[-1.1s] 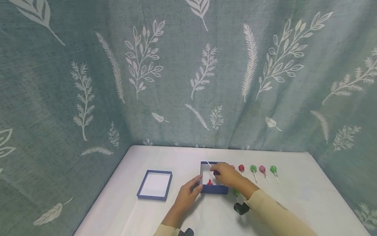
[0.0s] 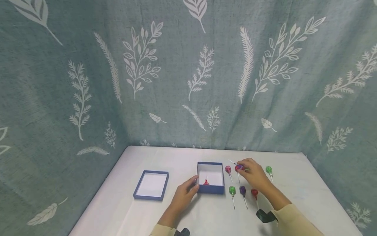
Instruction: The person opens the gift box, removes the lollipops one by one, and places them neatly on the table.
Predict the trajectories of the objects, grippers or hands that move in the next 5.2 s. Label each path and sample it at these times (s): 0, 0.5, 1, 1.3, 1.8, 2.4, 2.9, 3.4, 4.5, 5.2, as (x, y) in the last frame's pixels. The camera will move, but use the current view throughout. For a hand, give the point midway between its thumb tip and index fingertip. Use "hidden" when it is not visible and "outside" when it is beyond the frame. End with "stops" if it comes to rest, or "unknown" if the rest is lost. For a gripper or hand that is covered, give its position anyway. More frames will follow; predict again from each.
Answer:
purple lollipop: (240, 167) (256, 169) (269, 182) (267, 187) (266, 191) stops
right hand: (232, 166) (250, 167) (259, 177) (259, 185) (259, 188) (257, 188) (245, 175) (229, 174) (202, 176) (200, 183)

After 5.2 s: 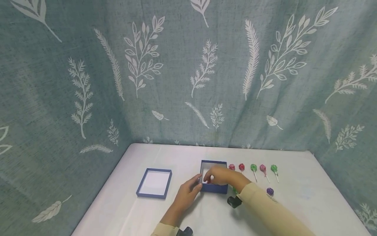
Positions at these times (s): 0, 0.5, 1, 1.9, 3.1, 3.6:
red lollipop: (209, 181) (209, 179) (210, 171) (237, 157) (279, 177) (284, 188)
right hand: (203, 181) (202, 180) (202, 172) (228, 157) (269, 175) (275, 182)

